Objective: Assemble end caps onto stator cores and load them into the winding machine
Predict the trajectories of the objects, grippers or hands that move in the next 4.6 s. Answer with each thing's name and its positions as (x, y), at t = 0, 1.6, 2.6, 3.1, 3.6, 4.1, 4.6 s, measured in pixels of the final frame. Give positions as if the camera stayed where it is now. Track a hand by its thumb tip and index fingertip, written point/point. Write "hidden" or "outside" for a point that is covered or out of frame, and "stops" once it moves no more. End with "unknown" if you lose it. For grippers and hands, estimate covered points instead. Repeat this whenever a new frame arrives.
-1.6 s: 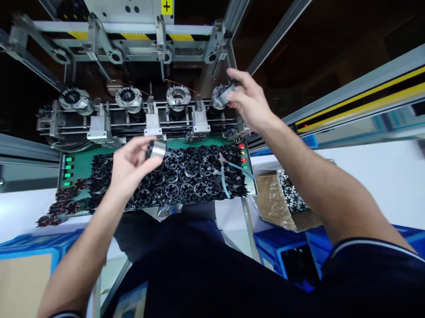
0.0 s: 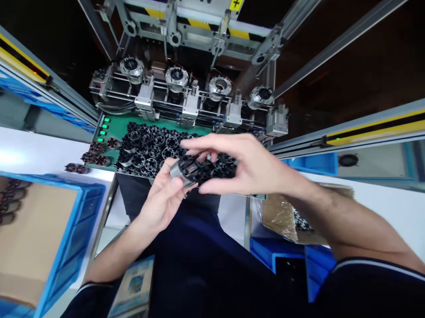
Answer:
stator core with black end caps: (185, 172) (220, 83) (223, 80) stops
copper-wound stator: (89, 158) (89, 158) (89, 158) (89, 158) (120, 175) (154, 195) (162, 204)
left hand: (184, 175)/(182, 169) (141, 66)/(130, 59) (71, 148)/(71, 139) (91, 160)/(85, 160) unknown
right hand: (203, 176)/(183, 140) (214, 112)/(220, 78) (279, 165)/(280, 154) (254, 173)/(259, 169) (258, 172)/(263, 167) (257, 157)/(255, 154) (255, 161)/(254, 157)

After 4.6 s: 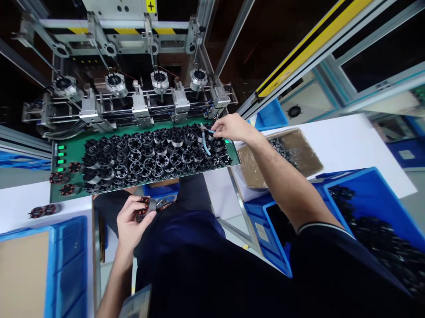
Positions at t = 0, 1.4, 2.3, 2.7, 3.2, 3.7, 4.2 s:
blue-handled cutting pliers: (207, 135) (175, 198) (184, 189) (165, 221) (164, 221) (161, 213) (168, 208)
copper-wound stator: (145, 208) (150, 220) (139, 211) (139, 210) (139, 213) (132, 215) outside
left hand: (154, 209)/(146, 211) (157, 221)/(152, 223) (138, 214)/(143, 216) (141, 217)/(144, 215) (142, 221)/(144, 213) (131, 215)/(132, 223) outside
right hand: (214, 136)/(212, 133) (153, 220)/(157, 218) (173, 212)/(170, 206) (160, 230)/(151, 223) (160, 231)/(154, 230) (161, 222)/(153, 219) (167, 216)/(166, 213)

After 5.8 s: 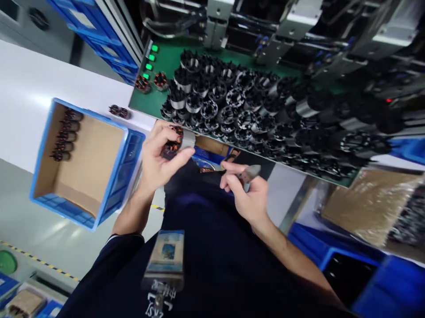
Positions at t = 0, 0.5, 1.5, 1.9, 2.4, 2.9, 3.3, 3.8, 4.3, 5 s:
blue-handled cutting pliers: (244, 176) (295, 185) (291, 166) (239, 193) (230, 183) (229, 180) (211, 169) (218, 163) (219, 166) (216, 174)
copper-wound stator: (179, 143) (222, 164) (222, 158) (210, 152) (219, 159) (217, 157) (198, 155) (84, 168) (58, 176) (59, 165)
left hand: (192, 150)/(177, 146) (245, 188)/(227, 172) (223, 171)/(217, 165) (219, 157)/(211, 152) (230, 168)/(215, 162) (227, 165)/(214, 162) (206, 152)/(197, 161) (94, 169)/(92, 172) (66, 169)/(62, 172) (142, 99)/(142, 84)
right hand: (223, 176)/(218, 167) (236, 181)/(236, 171) (261, 188)/(264, 194) (229, 192)/(224, 186) (221, 188)/(216, 184) (219, 186)/(209, 174) (208, 174)/(202, 170) (212, 168)/(211, 167) (215, 173)/(213, 170) (211, 179)/(209, 174)

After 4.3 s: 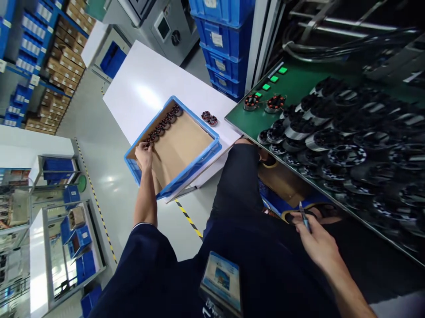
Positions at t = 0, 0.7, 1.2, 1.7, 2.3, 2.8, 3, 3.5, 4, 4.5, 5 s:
blue-handled cutting pliers: (304, 217) (304, 226) (319, 239) hidden hidden outside (395, 291) (395, 272) (309, 214) (287, 212) (281, 215)
copper-wound stator: (251, 102) (250, 100) (252, 96) (392, 237) (368, 233) (387, 222) (373, 209) (385, 226) (264, 183) (148, 152) (138, 150)
left hand: (153, 144)/(149, 145) (247, 109)/(256, 95) (259, 107)/(252, 104) outside/(412, 258) (403, 280)/(353, 246) (416, 251)/(380, 233) (384, 235)/(382, 212) (424, 263)/(388, 239) (273, 185)/(262, 183) (152, 155)/(149, 156) (148, 149)/(142, 147)
right hand: (295, 222)/(290, 217) (294, 229)/(289, 220) (309, 239)/(297, 230) outside/(420, 242) outside outside (367, 281)/(371, 274) (367, 268)/(377, 276) (303, 217)/(294, 209) (279, 213)/(277, 212) (271, 216)/(272, 215)

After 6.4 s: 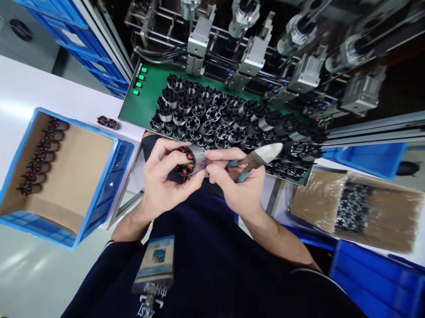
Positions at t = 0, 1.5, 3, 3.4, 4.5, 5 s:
blue-handled cutting pliers: (251, 162) (211, 186) (188, 184) (126, 194) (85, 169) hidden
copper-wound stator: hidden hidden (24, 216) (32, 203) hidden hidden
copper-wound stator: (193, 160) (190, 159) (14, 226) (26, 213) hidden hidden
left hand: (206, 172)/(194, 165) (198, 168)/(194, 160) (41, 213)/(34, 218) (39, 207)/(32, 206) unknown
right hand: (204, 165)/(201, 158) (203, 191)/(202, 190) (184, 188)/(184, 188) (126, 204)/(113, 178) unknown

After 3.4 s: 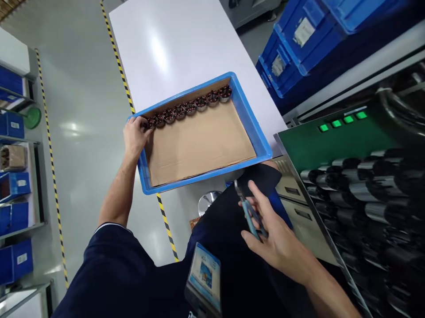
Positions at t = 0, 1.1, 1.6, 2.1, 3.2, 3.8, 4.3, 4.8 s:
blue-handled cutting pliers: (248, 212) (213, 140) hidden hidden hidden hidden hidden hidden

